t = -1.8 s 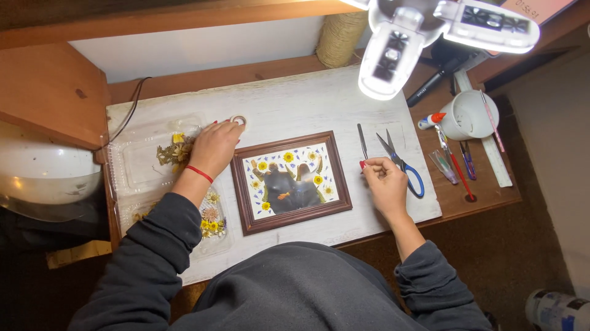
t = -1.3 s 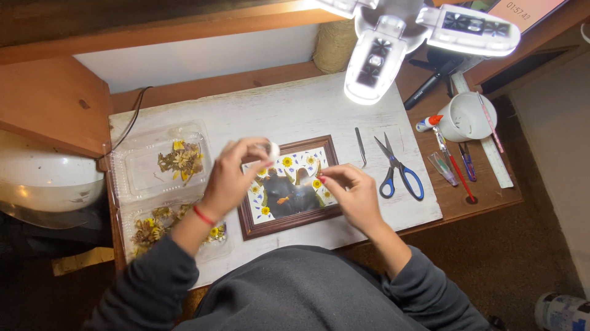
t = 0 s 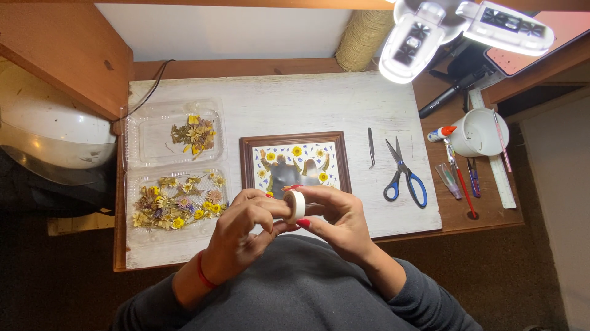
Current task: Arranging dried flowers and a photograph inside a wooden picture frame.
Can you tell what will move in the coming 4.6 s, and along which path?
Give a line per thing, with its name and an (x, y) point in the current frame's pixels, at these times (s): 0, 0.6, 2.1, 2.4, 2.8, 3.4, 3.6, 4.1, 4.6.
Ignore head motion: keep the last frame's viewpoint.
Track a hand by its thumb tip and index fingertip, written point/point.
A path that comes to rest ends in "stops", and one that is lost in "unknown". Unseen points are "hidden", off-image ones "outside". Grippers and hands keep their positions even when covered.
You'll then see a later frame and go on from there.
small roll of white tape: (295, 206) (295, 206) (287, 195) (287, 195) (288, 195) (288, 194) (289, 194) (289, 195) (284, 194)
left hand: (285, 223)/(265, 222) (290, 230)/(276, 194) (282, 218)/(276, 217) (284, 219)/(276, 218) (285, 218)/(276, 218) (284, 216)/(274, 217) (286, 216)/(276, 218) (284, 213)/(277, 215) (277, 209)/(274, 208)
right hand: (301, 221)/(296, 189) (292, 218)/(312, 193) (300, 205)/(302, 200) (301, 204)/(306, 199) (301, 206)/(304, 200) (302, 207)/(302, 200) (303, 207)/(301, 201) (300, 205)/(305, 200) (296, 205)/(298, 197)

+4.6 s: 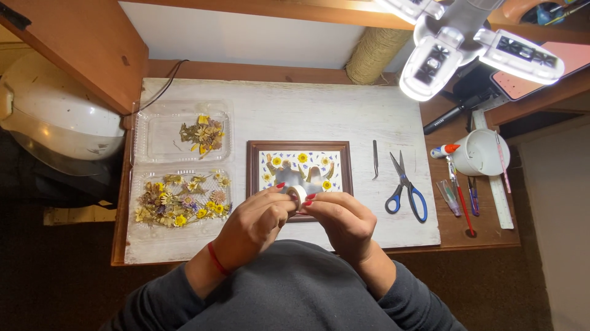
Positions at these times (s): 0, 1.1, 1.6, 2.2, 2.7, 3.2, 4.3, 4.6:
small roll of white tape: (297, 196) (296, 192) (294, 188) (293, 187) (291, 188) (293, 195) (274, 176) (281, 178)
blue and black scissors: (404, 180) (404, 180) (404, 180) (404, 180) (404, 180) (404, 180) (413, 189) (420, 183)
left hand: (287, 211)/(286, 209) (289, 210)/(289, 183) (292, 209)/(297, 194) (288, 210)/(296, 196) (291, 209)/(296, 192) (292, 208)/(293, 185) (272, 188)/(275, 164) (279, 192)/(282, 167)
right hand: (306, 208)/(310, 200) (308, 200)/(310, 193) (305, 197)/(309, 192) (304, 197)/(307, 189) (304, 196)/(307, 190) (365, 168)/(363, 162) (408, 198)/(435, 182) (444, 193)/(422, 186)

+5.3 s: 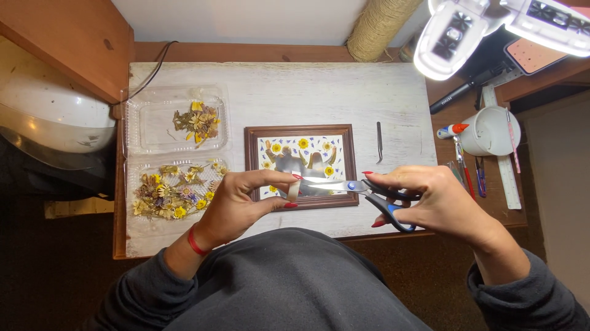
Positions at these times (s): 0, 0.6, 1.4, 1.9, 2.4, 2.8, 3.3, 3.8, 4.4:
small roll of white tape: (294, 189) (298, 195) (301, 199) (295, 186) (259, 106) (258, 102) stops
blue and black scissors: (358, 187) (353, 190) (354, 193) (349, 194) (416, 170) (412, 171) (411, 165) stops
left hand: (287, 202)/(296, 180) (292, 208)/(302, 189) (295, 210)/(308, 190) (290, 201)/(301, 181) (257, 110)/(263, 99) (256, 107)/(263, 101) (273, 148)/(292, 138) (284, 175)/(304, 157) (286, 182)/(303, 164)
right hand: (384, 214)/(366, 174) (383, 215)/(361, 178) (386, 216)/(361, 181) (371, 227)/(354, 183) (406, 196)/(426, 173) (395, 197)/(422, 177) (388, 179)/(407, 166) (320, 164)/(304, 160) (322, 169)/(307, 162)

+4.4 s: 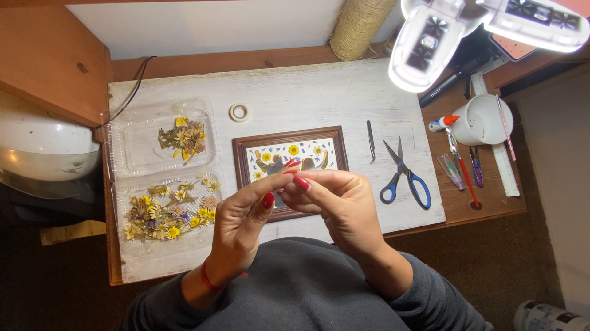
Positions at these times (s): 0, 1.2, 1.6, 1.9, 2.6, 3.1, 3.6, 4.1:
tiny piece of tape: (293, 168) (291, 169) (293, 169) (298, 182) (296, 187) (294, 187) (288, 174) (270, 170)
left hand: (271, 199)/(288, 178) (265, 199)/(286, 176) (226, 175)/(284, 170) (196, 153)/(299, 183) (197, 152)/(298, 188) (198, 159)/(292, 189) (193, 157)/(283, 177) (194, 167)/(267, 175)
right hand: (307, 182)/(291, 175) (305, 180)/(292, 176) (302, 183)/(293, 172) (313, 193)/(313, 182) (314, 201)/(305, 189) (301, 196)/(315, 182) (329, 165)/(348, 153) (387, 136)/(387, 129)

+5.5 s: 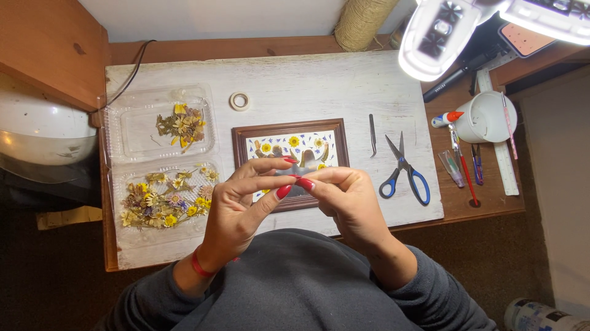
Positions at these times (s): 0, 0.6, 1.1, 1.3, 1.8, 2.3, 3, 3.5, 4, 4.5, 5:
black curved tweezers: (372, 135) (372, 135) (372, 135) (372, 135) (372, 135) (372, 135) (372, 135) (372, 135) (372, 135) (362, 127) (320, 132)
tiny piece of tape: (296, 177) (296, 177) (296, 176) (296, 176) (292, 174) (294, 173) (293, 168) (261, 150) (243, 156) (247, 159) (268, 147)
left hand: (282, 194)/(293, 181) (281, 189)/(292, 179) (285, 193)/(293, 176) (282, 189)/(292, 178) (285, 185)/(288, 171) (286, 180)/(288, 168) (281, 172)/(292, 167) (247, 161)/(257, 152) (210, 161)/(235, 157) (204, 162)/(241, 154) (226, 166)/(260, 146)
right hand: (311, 185)/(301, 182) (309, 185)/(298, 183) (307, 183)/(298, 182) (306, 183)/(297, 182) (299, 183)/(294, 179) (296, 186)/(300, 177) (300, 178)/(295, 177) (315, 165)/(309, 162) (373, 137)/(382, 133) (379, 135)/(380, 137) (343, 133)/(335, 129)

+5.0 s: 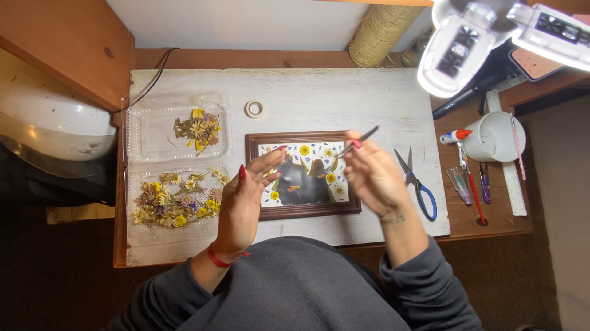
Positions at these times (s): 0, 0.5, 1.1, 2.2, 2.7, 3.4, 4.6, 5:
black curved tweezers: (358, 142) (332, 149) (332, 147) (326, 154) (317, 155) (298, 152) (289, 156) (287, 156)
left hand: (243, 170)/(276, 153) (260, 185)/(288, 148) (269, 191)/(292, 151) (272, 185)/(272, 171) (272, 180)/(274, 173) (273, 180)/(272, 178) stops
right hand: (355, 145)/(347, 141) (317, 154)/(309, 153) (316, 154)/(310, 150) (321, 162)/(321, 158) (311, 168)/(311, 163) (296, 167)/(297, 164) (286, 169)/(286, 162) (284, 169)/(284, 164)

